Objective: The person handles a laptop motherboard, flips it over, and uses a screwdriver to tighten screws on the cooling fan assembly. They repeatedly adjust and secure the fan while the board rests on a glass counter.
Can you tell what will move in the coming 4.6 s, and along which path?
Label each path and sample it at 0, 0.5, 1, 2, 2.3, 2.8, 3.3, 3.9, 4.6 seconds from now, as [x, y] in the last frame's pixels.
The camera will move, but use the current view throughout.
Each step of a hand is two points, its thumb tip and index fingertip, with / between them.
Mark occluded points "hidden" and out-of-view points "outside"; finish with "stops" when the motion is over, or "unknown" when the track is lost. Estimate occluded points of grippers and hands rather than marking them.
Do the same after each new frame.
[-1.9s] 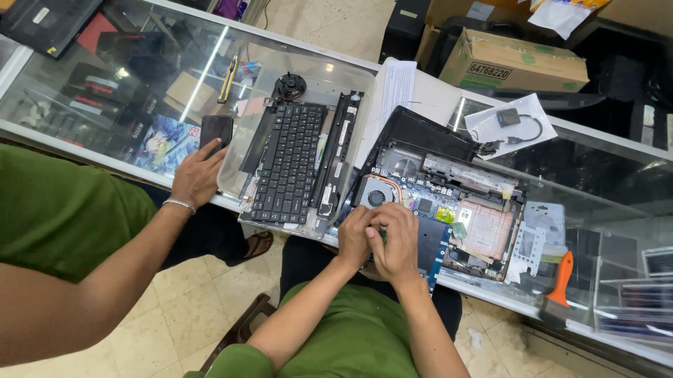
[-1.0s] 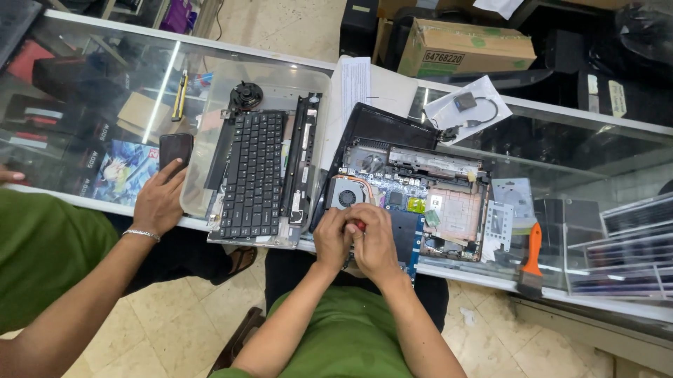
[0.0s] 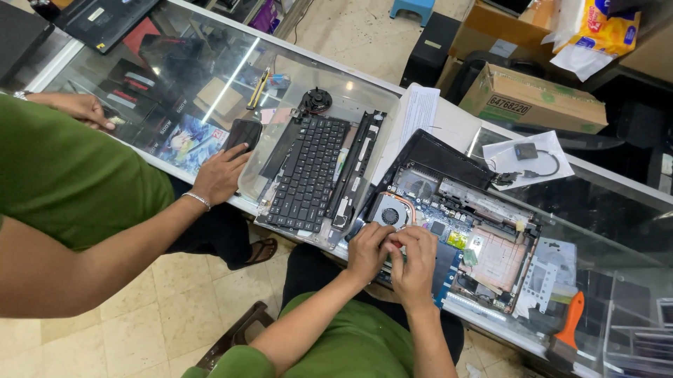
red-handled screwdriver: [396, 244] [396, 243] [401, 236] [401, 235] [401, 235] [402, 237] [403, 239] [417, 237] [415, 236]
right hand: [387, 242]/[392, 239] [397, 238]/[391, 228] [398, 237]/[397, 226] [391, 244]/[393, 242] [402, 239]/[396, 227] [398, 239]/[395, 229] [397, 242]/[402, 231] [413, 239]/[416, 226] [414, 240]/[416, 227]

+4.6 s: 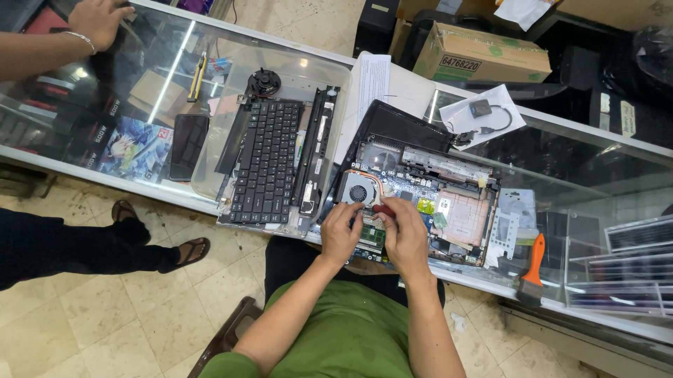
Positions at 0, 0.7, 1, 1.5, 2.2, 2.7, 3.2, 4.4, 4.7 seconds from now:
red-handled screwdriver: [382, 209] [385, 211] [388, 211] [388, 209] [408, 215] [420, 220] hidden [395, 257] [399, 258]
left hand: [361, 212]/[364, 207] [362, 212]/[366, 205] [361, 212]/[366, 206] [362, 213]/[365, 207] [367, 218]/[366, 207] [363, 214]/[366, 215] [381, 234]/[382, 250] [375, 249]/[376, 251] [379, 251]/[379, 251]
right hand: [381, 213]/[382, 199] [378, 214]/[381, 204] [382, 214]/[387, 206] [387, 212]/[391, 201] [417, 213]/[420, 202] [429, 216]/[436, 204] [394, 238]/[388, 232] [377, 253]/[375, 251] [380, 257]/[380, 251]

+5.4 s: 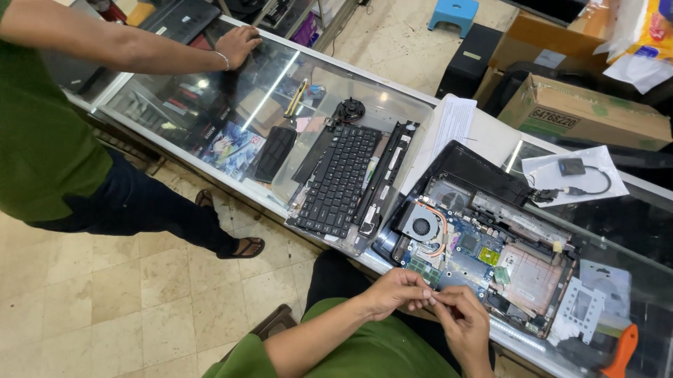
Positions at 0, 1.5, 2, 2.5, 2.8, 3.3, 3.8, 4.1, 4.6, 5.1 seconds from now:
red-handled screwdriver: hidden [630, 325] [639, 327] [649, 329] [575, 301] [492, 230] [468, 203] [458, 200] stops
left hand: [431, 296]/[431, 296] [357, 291]/[361, 288] [356, 292]/[362, 288] [359, 285]/[365, 284] [399, 273]/[400, 264] [424, 268]/[410, 225] stops
right hand: [431, 302]/[432, 297] [622, 317]/[622, 315] [626, 289]/[622, 289] [645, 319]/[654, 306] [566, 302]/[594, 284] [492, 231]/[513, 224] [458, 204]/[484, 191] [448, 202]/[469, 187] [446, 202]/[465, 189] [443, 203]/[461, 189]

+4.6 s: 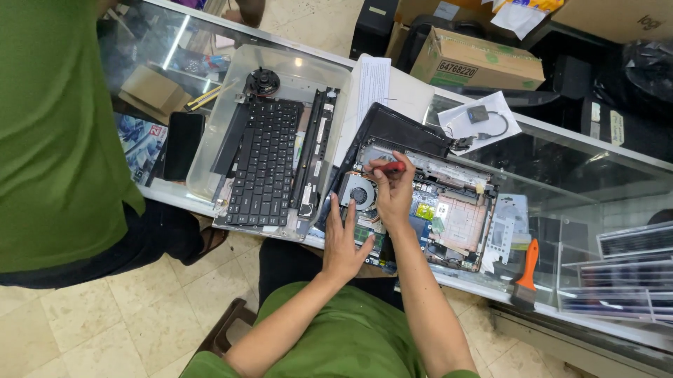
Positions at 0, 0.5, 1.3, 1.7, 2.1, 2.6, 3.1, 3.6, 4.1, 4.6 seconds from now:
red-handled screwdriver: [389, 167] [387, 168] [387, 167] [386, 167] [369, 167] [367, 169] [367, 165] [365, 166] [355, 165] [346, 163]
right hand: [380, 170]/[396, 154] [377, 171]/[392, 155] [377, 171]/[392, 156] [376, 172]/[391, 157] [359, 172]/[368, 161] [358, 174]/[363, 163] [359, 176]/[360, 156] [360, 165]/[365, 160] [370, 163]/[375, 161] [348, 172]/[346, 158]

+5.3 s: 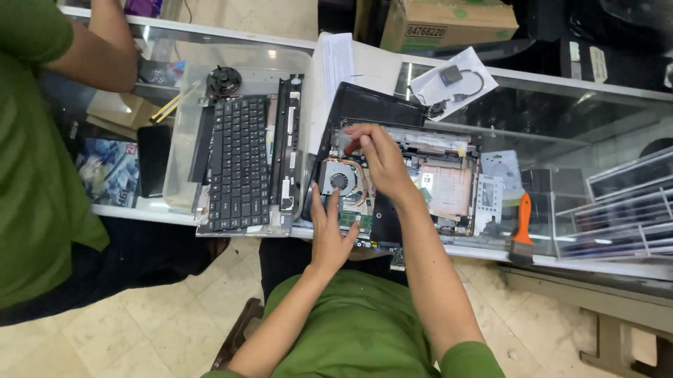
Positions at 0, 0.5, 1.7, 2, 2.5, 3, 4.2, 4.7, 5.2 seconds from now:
red-handled screwdriver: [353, 145] [354, 147] [347, 151] [337, 156] [344, 158] [323, 168] [355, 161] [348, 166] [354, 172]
left hand: [357, 221]/[336, 186] [343, 203]/[332, 172] [361, 159]/[339, 144] [354, 159]/[347, 148] [342, 191]/[331, 165] [338, 191]/[330, 167] [345, 167]/[356, 150] [368, 175]/[353, 151] [355, 175]/[366, 159]
right hand: [360, 137]/[349, 139] [357, 147]/[351, 138] [345, 155]/[346, 166] [341, 160]/[339, 162] [338, 159]/[335, 160] [334, 165]/[330, 162] [343, 166]/[345, 167] [338, 165]/[340, 169] [341, 162]/[334, 156]

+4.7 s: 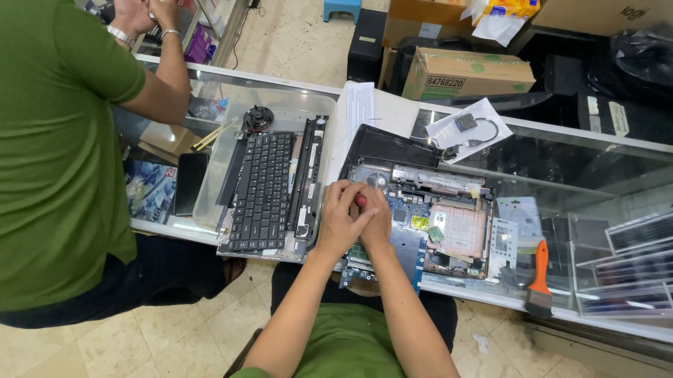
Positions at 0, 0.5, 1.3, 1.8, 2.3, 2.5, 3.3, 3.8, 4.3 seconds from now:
red-handled screwdriver: [361, 201] [367, 206] [344, 194] [322, 196] [350, 202] [378, 198] [377, 192] [373, 193] [369, 197]
left hand: [379, 209]/[366, 186] [366, 209]/[376, 194] [357, 194]/[348, 185] [331, 197]/[321, 188] [361, 208]/[349, 191] [354, 211]/[346, 190] [354, 217]/[345, 192] stops
right hand: [353, 199]/[354, 203] [355, 197]/[350, 190] [355, 199]/[353, 191] [363, 196]/[360, 189] [352, 201]/[346, 198] [361, 192]/[365, 185] [358, 193]/[365, 189] [355, 192]/[362, 191] [356, 195]/[359, 188]

